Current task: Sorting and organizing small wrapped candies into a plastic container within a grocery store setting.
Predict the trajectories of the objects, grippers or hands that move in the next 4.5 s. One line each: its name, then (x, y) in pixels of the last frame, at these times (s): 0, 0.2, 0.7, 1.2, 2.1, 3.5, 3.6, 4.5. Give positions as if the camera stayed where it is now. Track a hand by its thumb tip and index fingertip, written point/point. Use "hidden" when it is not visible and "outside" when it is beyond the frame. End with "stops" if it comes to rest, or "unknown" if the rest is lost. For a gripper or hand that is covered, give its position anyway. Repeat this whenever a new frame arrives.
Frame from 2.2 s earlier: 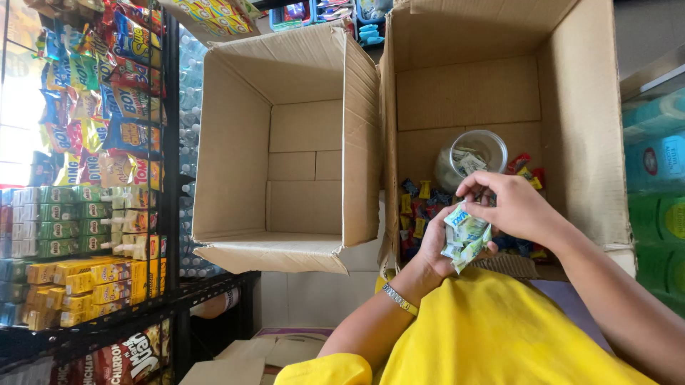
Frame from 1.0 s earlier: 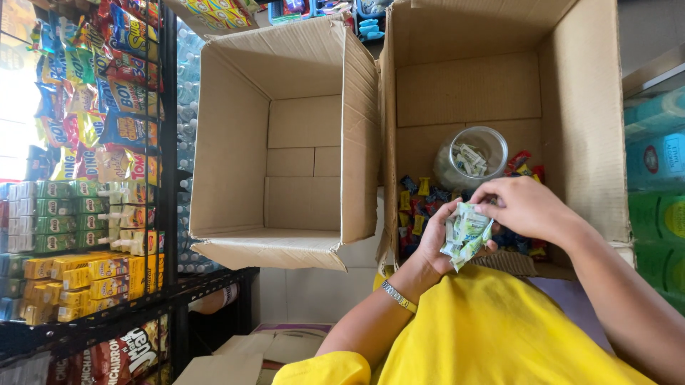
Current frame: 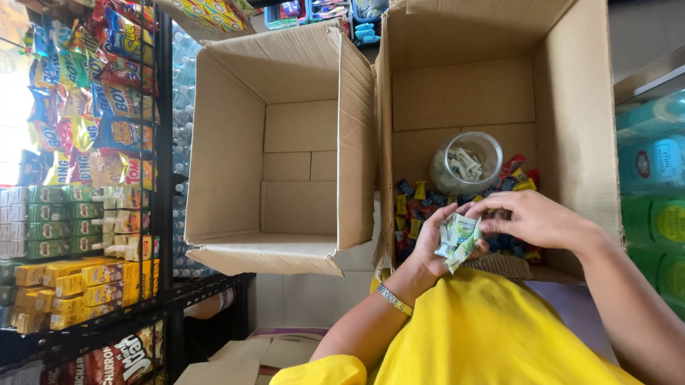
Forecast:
left hand: (454, 205)/(475, 202) (456, 204)/(473, 206) (457, 205)/(473, 207) (457, 210)/(476, 211) (462, 209)/(494, 210) (468, 214)/(489, 221) (467, 214)/(490, 221) (463, 209)/(473, 218)
right hand: (481, 229)/(472, 217) (485, 224)/(482, 215) (507, 171)/(511, 164) (466, 219)/(465, 210) (504, 161)/(508, 153) (499, 168)/(506, 164) (502, 162)/(506, 154) (462, 226)/(469, 218)

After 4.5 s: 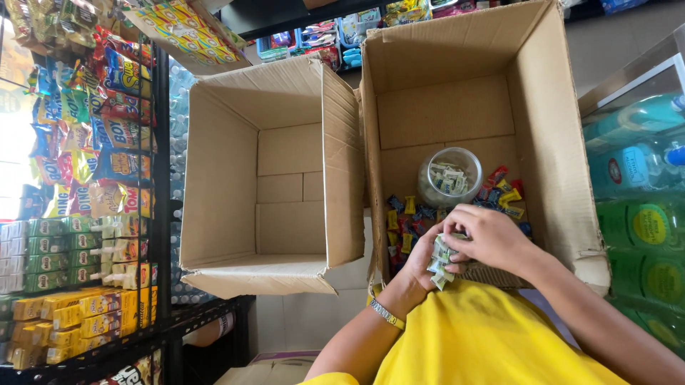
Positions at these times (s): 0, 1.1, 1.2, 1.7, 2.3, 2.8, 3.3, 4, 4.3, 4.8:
handful of white-green wrapped candies: (442, 260) (441, 263) (441, 264) (442, 261) (443, 263) (443, 267) (449, 262) (443, 260) (437, 263) (428, 254)
white-green wrapped candy: hidden hidden hidden hidden hidden (443, 246) (450, 224) hidden hidden hidden
left hand: (447, 222)/(457, 231) (444, 223)/(457, 228) (444, 222)/(456, 228) (445, 223)/(466, 225) (441, 219)/(455, 232) (446, 224)/(458, 237) (449, 219)/(468, 232) (440, 220)/(467, 223) (431, 224)/(443, 233) (425, 226)/(438, 230)
right hand: (446, 239)/(452, 232) (438, 256)/(434, 239) (439, 251)/(441, 241) (468, 175)/(472, 169) (441, 258)/(437, 236) (444, 248)/(448, 239) (454, 221)/(453, 212) (457, 174)/(461, 172) (434, 250)/(442, 241) (432, 280)/(433, 266)

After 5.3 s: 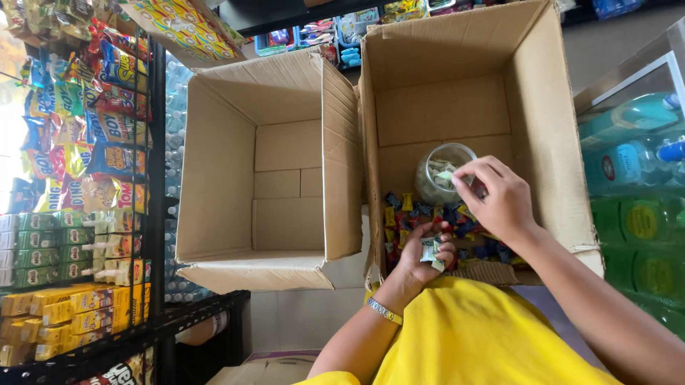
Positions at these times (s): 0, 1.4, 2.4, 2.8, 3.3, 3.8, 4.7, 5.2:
handful of white-green wrapped candies: (431, 252) (431, 252) (430, 241) (436, 240) (443, 240) (445, 239) (445, 249) (426, 248)
white-green wrapped candy: hidden hidden hidden hidden (452, 205) (455, 170) hidden hidden
white-green wrapped candy: hidden hidden hidden hidden hidden hidden (459, 226) (455, 177)
left hand: (431, 223)/(443, 226) (429, 225)/(438, 228) (425, 221)/(435, 220) (430, 224)/(438, 220) (431, 218)/(450, 216) (441, 223)/(443, 215) (441, 223)/(458, 208) (429, 231)/(435, 230)
right hand: (456, 180)/(461, 175) (453, 171)/(451, 163) (440, 253)/(439, 240) (442, 257)/(442, 232) (460, 216)/(458, 203) (472, 179)/(471, 158) (459, 235)/(457, 218) (462, 183)/(458, 173)

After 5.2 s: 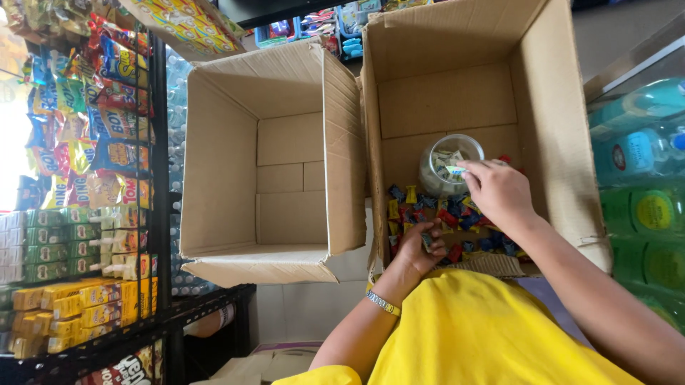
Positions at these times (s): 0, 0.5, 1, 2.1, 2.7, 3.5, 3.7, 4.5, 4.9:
white-green wrapped candy: hidden (429, 227) (442, 197) hidden hidden hidden hidden hidden hidden
left hand: (431, 224)/(436, 223) (408, 205)/(440, 200) (419, 203)/(449, 205) (406, 206)/(413, 201) (475, 280)/(459, 269) (400, 237)/(409, 240) (406, 236)/(417, 236) (425, 238)/(426, 236) (421, 260)/(421, 262)
right hand: (464, 175)/(459, 165) (431, 241)/(431, 223) (452, 206)/(450, 194) (489, 232)/(507, 234) (457, 246)/(458, 244) (422, 226)/(427, 225) (421, 234)/(419, 230) (440, 255)/(433, 249) (444, 234)/(450, 226)

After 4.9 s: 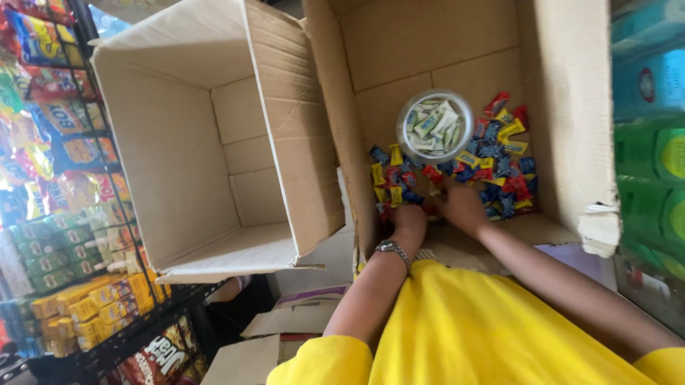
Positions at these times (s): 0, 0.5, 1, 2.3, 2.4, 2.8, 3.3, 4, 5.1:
small bunch of white-green candies: hidden hidden (392, 199) (340, 233) (343, 231) (366, 223) hidden hidden (379, 204)
pile of red, blue and yellow candies: (469, 173) (469, 173) (469, 173) (469, 173) (469, 173) (469, 173) (469, 173) (460, 176) (455, 171)
left hand: (414, 221)/(415, 222) (422, 231)/(422, 228) (395, 204)/(388, 204) (326, 207)/(342, 216) (330, 204)/(344, 213) (360, 194)/(375, 209) (457, 195)/(471, 189) (477, 216)/(477, 216) (378, 179)/(385, 174)
right hand: (433, 198)/(440, 188) (431, 198)/(430, 195) (422, 219)/(419, 219) (417, 189)/(412, 177) (416, 192)/(410, 180) (416, 190)/(416, 181) (529, 158)/(529, 167) (498, 197)/(503, 197) (498, 148)/(499, 146)

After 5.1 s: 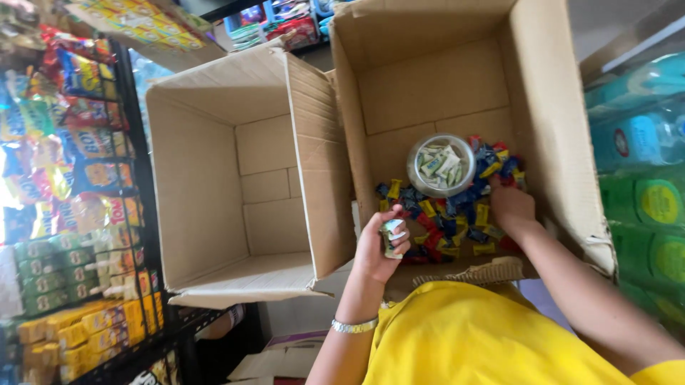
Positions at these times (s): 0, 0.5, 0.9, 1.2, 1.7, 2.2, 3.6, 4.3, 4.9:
small bunch of white-green candies: (393, 237) (365, 263) hidden hidden hidden hidden hidden hidden hidden
pile of red, blue and yellow candies: (458, 212) (449, 214) (450, 216) (448, 219) (447, 212) (447, 200) (433, 135) (432, 129) (446, 142)
left hand: (392, 215)/(398, 211) (363, 235)/(368, 228) (398, 243)/(400, 242) (395, 219)/(396, 220) (401, 204)/(399, 205) (399, 198)/(396, 192) (385, 187)/(382, 173) (412, 243)/(411, 239) (399, 222)/(396, 218)
right hand: (496, 193)/(498, 191) (484, 190)/(490, 189) (486, 225)/(492, 226) (482, 240)/(488, 240) (471, 233)/(473, 231) (479, 193)/(482, 196) (480, 191)/(479, 187) (475, 162)/(476, 162) (407, 218)/(406, 216)

